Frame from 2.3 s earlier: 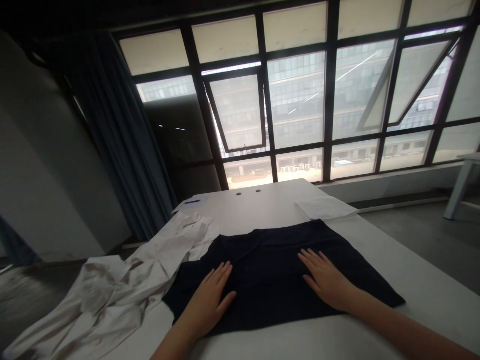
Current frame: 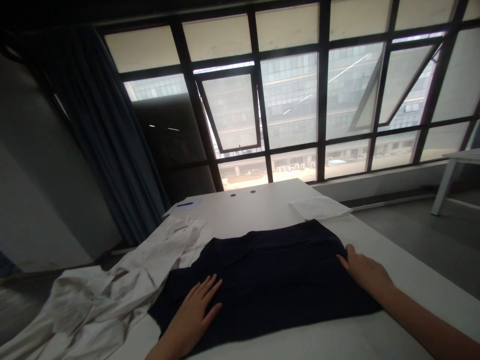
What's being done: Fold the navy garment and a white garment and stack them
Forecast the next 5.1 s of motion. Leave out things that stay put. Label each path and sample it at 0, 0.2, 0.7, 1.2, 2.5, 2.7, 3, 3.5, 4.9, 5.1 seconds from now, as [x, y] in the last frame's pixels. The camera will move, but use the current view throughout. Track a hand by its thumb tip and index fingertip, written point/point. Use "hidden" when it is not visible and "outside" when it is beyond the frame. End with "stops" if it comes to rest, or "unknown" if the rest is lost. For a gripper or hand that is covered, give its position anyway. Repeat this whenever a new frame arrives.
navy garment: [267, 283] [267, 289] [270, 304] [270, 302] [269, 306] [269, 307] [269, 308] [273, 308] [277, 314] [279, 313]
left hand: [219, 306]/[223, 281] [217, 314]/[222, 287] [218, 320]/[223, 291] [261, 271]/[256, 252] [215, 250]/[213, 248] [213, 248]/[212, 248] [213, 250]/[209, 252] [206, 260]/[202, 263] [271, 291]/[274, 282] [272, 288]/[273, 284]
right hand: [339, 256]/[347, 258] [341, 259]/[349, 261] [348, 269]/[350, 260] [267, 274]/[265, 255] [321, 233]/[319, 232] [321, 233]/[318, 232] [321, 235]/[317, 233] [331, 236]/[330, 235] [355, 261]/[347, 256] [349, 259]/[349, 258]

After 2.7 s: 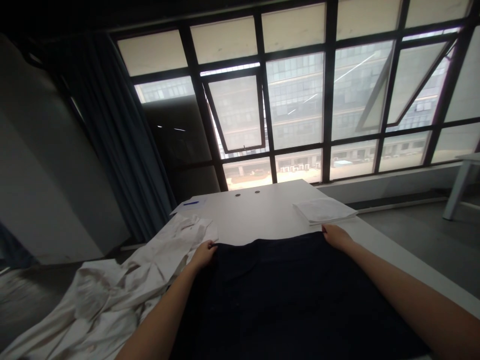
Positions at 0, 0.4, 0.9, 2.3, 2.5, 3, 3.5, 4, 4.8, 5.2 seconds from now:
navy garment: [274, 304] [274, 305] [277, 305] [282, 311] [284, 310] [281, 309] stops
left hand: [219, 246]/[218, 246] [219, 248]/[216, 249] [214, 257]/[210, 260] [276, 288]/[279, 280] [277, 286]/[277, 282] [275, 282]/[281, 280] [270, 292]/[279, 290] [274, 295]/[280, 284] [292, 306]/[286, 272] unknown
right hand: [326, 234]/[323, 233] [325, 236]/[322, 233] [336, 237]/[335, 236] [360, 262]/[352, 258] [354, 260]/[354, 259] [353, 259]/[350, 254] [352, 257]/[351, 258] [352, 259]/[349, 260] [328, 262]/[323, 259] [283, 277]/[280, 259]

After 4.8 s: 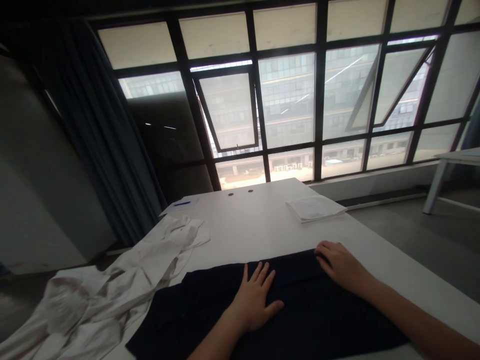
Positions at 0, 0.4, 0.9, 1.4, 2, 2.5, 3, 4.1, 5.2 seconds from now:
right hand: [319, 259]/[314, 256] [275, 276]/[272, 259] [304, 266]/[306, 248] [314, 262]/[318, 245] unknown

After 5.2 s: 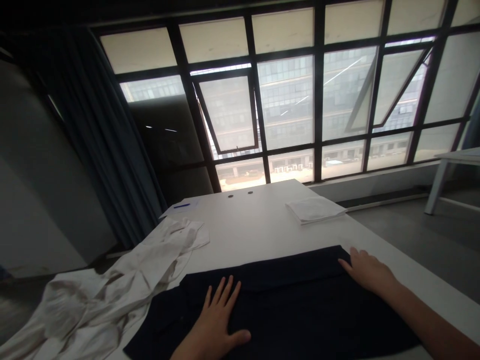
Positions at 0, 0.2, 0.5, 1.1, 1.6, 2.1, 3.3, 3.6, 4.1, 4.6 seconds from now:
navy garment: [269, 309] [268, 311] [268, 312] [267, 305] [269, 284] stops
right hand: [342, 259]/[350, 254] [343, 262]/[352, 263] [346, 264]/[350, 265] [346, 261]/[343, 258] [341, 242]/[343, 243] [297, 261]/[294, 250] [342, 264]/[336, 249] [281, 267]/[281, 251] [289, 270]/[290, 250] [322, 259]/[325, 244]

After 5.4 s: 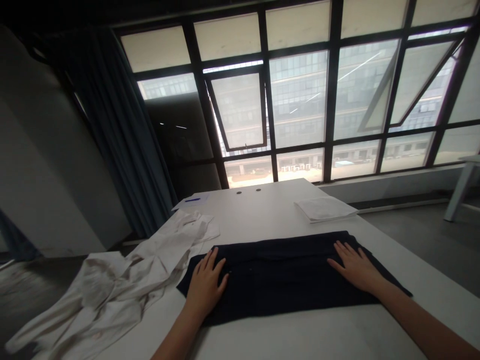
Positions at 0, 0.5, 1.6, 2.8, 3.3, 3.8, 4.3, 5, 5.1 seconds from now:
navy garment: [280, 278] [281, 279] [281, 278] [309, 272] [311, 272] stops
left hand: [226, 274]/[225, 260] [194, 271]/[186, 276] [195, 266]/[197, 263] [307, 277]/[287, 251] [249, 320]/[253, 281] [235, 315]/[257, 284] [244, 324]/[268, 287] [252, 324]/[267, 314] [256, 322]/[266, 316]
right hand: [329, 261]/[335, 245] [329, 261]/[335, 245] [332, 260]/[335, 245] [337, 258]/[340, 243] [301, 275]/[298, 267] [270, 290]/[268, 291] [293, 294]/[288, 298] [308, 305]/[301, 309] [309, 302]/[306, 309]

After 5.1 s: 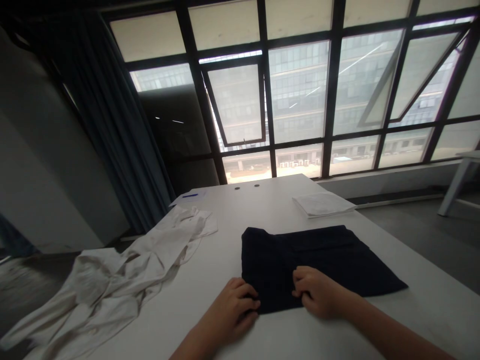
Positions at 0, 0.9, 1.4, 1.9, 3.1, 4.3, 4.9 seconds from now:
left hand: [254, 317]/[264, 311] [235, 232]/[238, 233] [242, 233]/[246, 232] [248, 235]/[250, 237] [280, 272]/[277, 248] [276, 299]/[279, 299] [283, 308]/[280, 298]
right hand: [307, 296]/[303, 303] [278, 280]/[287, 285] [259, 230]/[257, 229] [266, 233]/[270, 235] [274, 233]/[276, 232] [293, 301]/[289, 295] [292, 292]/[289, 292]

